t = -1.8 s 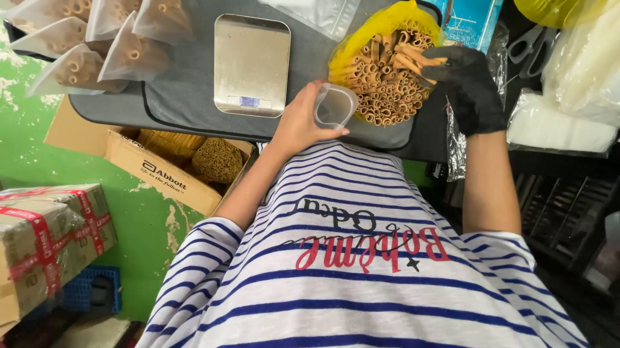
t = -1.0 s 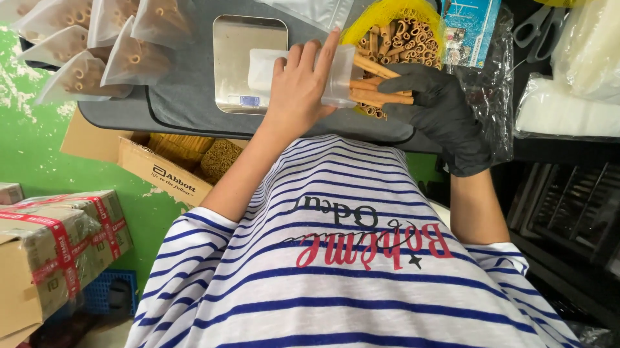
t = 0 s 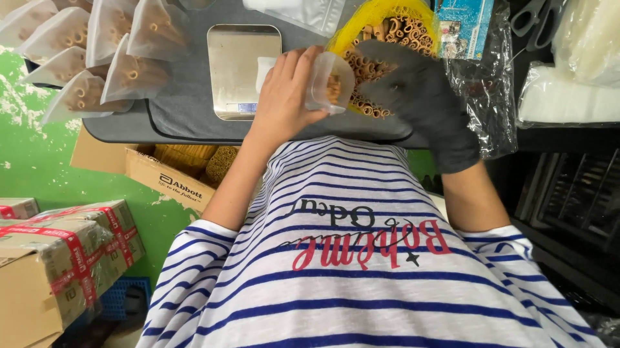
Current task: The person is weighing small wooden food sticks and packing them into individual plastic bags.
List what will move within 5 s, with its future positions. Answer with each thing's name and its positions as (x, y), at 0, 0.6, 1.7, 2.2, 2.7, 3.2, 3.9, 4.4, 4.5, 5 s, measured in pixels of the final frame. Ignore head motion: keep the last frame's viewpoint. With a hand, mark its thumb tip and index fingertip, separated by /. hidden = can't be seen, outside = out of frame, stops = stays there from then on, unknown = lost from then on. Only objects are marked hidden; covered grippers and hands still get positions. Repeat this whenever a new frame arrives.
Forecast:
translucent plastic pouch: (312, 82) (323, 99) (327, 98) (329, 95) (334, 94) (331, 95) (316, 82) (319, 88) (330, 92) (330, 99)
bunch of cinnamon sticks: (333, 88) (319, 101) (324, 102) hidden hidden hidden hidden hidden hidden hidden
bunch of cinnamon sticks: hidden hidden (408, 74) (391, 63) (400, 68) (405, 69) (375, 106) hidden hidden hidden
left hand: (337, 114)/(319, 51) (341, 131)/(319, 70) (343, 128)/(319, 64) (345, 125)/(329, 63) (350, 125)/(334, 69) (348, 127)/(335, 69) (343, 110)/(359, 69) (349, 119)/(350, 71) (352, 117)/(322, 64) (343, 130)/(321, 73)
right hand: (362, 92)/(359, 48) (344, 79)/(347, 55) (426, 75)/(424, 58) (410, 64)/(411, 46) (428, 65)/(424, 66) (431, 71)/(431, 66) (379, 113)/(382, 93) (372, 95)/(367, 84) (403, 74)/(410, 66) (405, 105)/(411, 80)

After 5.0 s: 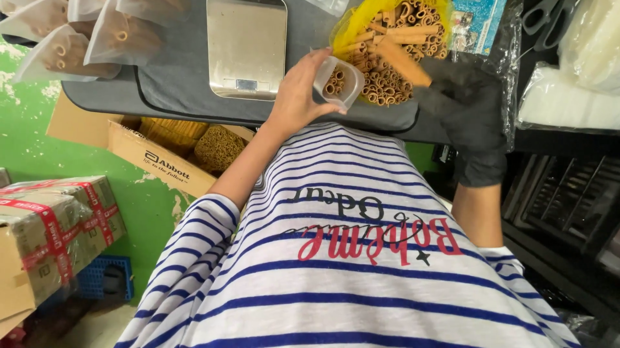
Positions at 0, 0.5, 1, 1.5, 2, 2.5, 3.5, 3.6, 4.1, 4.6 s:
translucent plastic pouch: (336, 81) (326, 80) (332, 81) (321, 69) (222, 37) (223, 36) (324, 82) (331, 93) (324, 93) (324, 92)
thick cinnamon stick: (403, 62) (336, 81) hidden hidden hidden hidden hidden hidden hidden hidden
cinnamon stick: (412, 31) (412, 31) (412, 31) (412, 31) (416, 29) (479, 23) (413, 38) (403, 33) (399, 32) (397, 38)
left hand: (349, 115)/(330, 52) (348, 102)/(329, 56) (349, 103)/(337, 62) (339, 93)/(308, 42) (264, 62)/(157, 19) (223, 79)/(152, 41) (335, 105)/(311, 57) (341, 115)/(317, 63) (336, 116)/(311, 64) (336, 115)/(309, 63)
right hand: (418, 92)/(429, 65) (338, 87)/(346, 67) (350, 84)/(354, 75) (379, 58)/(368, 52) (444, 37)/(440, 27) (494, 46)/(502, 40) (425, 46)/(433, 39) (420, 45)/(425, 40) (414, 29)/(414, 31) (403, 44)/(404, 40)

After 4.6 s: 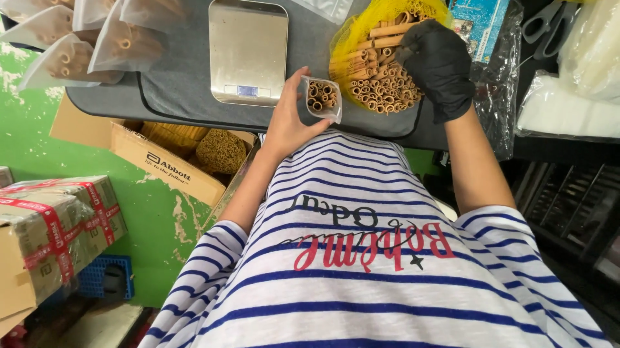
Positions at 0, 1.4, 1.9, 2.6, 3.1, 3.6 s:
thin cinnamon stick: hidden hidden (438, 62) (409, 71) (393, 80) hidden
right hand: (401, 50)/(402, 47) (391, 68)/(394, 59) (463, 43)/(476, 47) (428, 73)/(428, 69) (409, 100)/(400, 98) (390, 80)/(395, 77)

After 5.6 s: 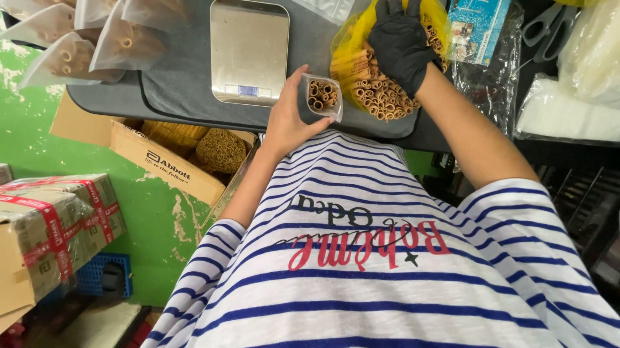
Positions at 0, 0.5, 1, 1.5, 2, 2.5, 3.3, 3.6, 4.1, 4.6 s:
translucent plastic pouch: (323, 96) (322, 95) (322, 95) (320, 92) (325, 93) (343, 87) (325, 91) (325, 93) (325, 93) (328, 88)
cinnamon stick: hidden hidden hidden hidden hidden hidden hidden hidden (392, 55) (406, 56)
left hand: (333, 119)/(305, 68) (333, 119)/(306, 68) (332, 117)/(305, 67) (333, 119)/(303, 62) (336, 119)/(308, 59) (349, 116)/(330, 55) (335, 120)/(307, 62) (335, 120)/(307, 63) (335, 120)/(308, 63) (337, 117)/(311, 60)
right hand: (386, 27)/outside (388, 38)/(388, 33) (344, 70)/(346, 60) (394, 56)/(383, 66) (389, 69)/(386, 63) (396, 61)/(410, 56) (388, 67)/(400, 52) (396, 68)/(397, 59) (384, 64)/(397, 55) (421, 52)/(433, 50)

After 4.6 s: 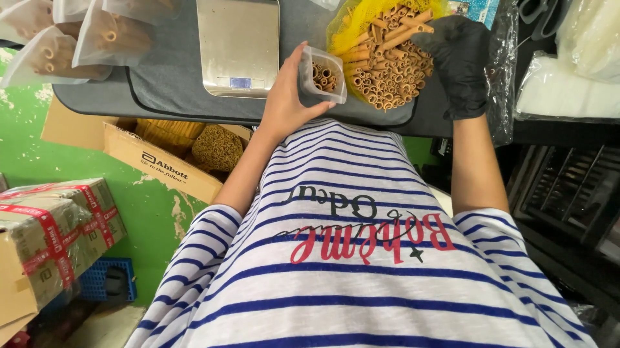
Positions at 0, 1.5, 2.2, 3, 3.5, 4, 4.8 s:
translucent plastic pouch: (323, 74) (329, 71) (327, 71) (340, 80) (337, 80) (306, 71) (221, 34)
thin cinnamon stick: hidden hidden (397, 101) (414, 84) hidden hidden hidden
left hand: (334, 104)/(303, 45) (338, 99)/(310, 40) (338, 98)/(308, 41) (337, 100)/(330, 53) (343, 101)/(338, 55) (313, 91)/(288, 53) (244, 51)/(144, 50)
right hand: (416, 32)/(428, 29) (433, 53)/(446, 32) (384, 105)/(396, 98) (469, 78)/(475, 81) (370, 65)/(385, 32) (327, 65)/(338, 17) (400, 96)/(406, 87)

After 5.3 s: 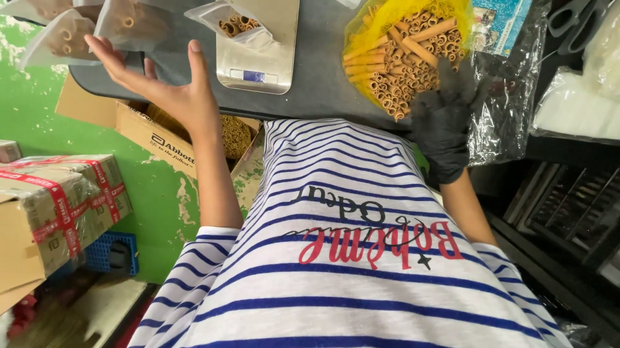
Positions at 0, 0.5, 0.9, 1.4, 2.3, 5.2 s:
translucent plastic pouch: (235, 26) (240, 18) (320, 75) (329, 73) (368, 25) hidden
left hand: (191, 39)/(94, 43) (248, 35)/outside (341, 53)/(330, 70) (359, 45)/(348, 52) (360, 0)/(367, 4) outside
right hand: (417, 93)/(421, 87) (421, 99)/(419, 89) (350, 54)/(360, 26) (360, 50)/(377, 40) (386, 13)/outside (508, 92)/(538, 61)

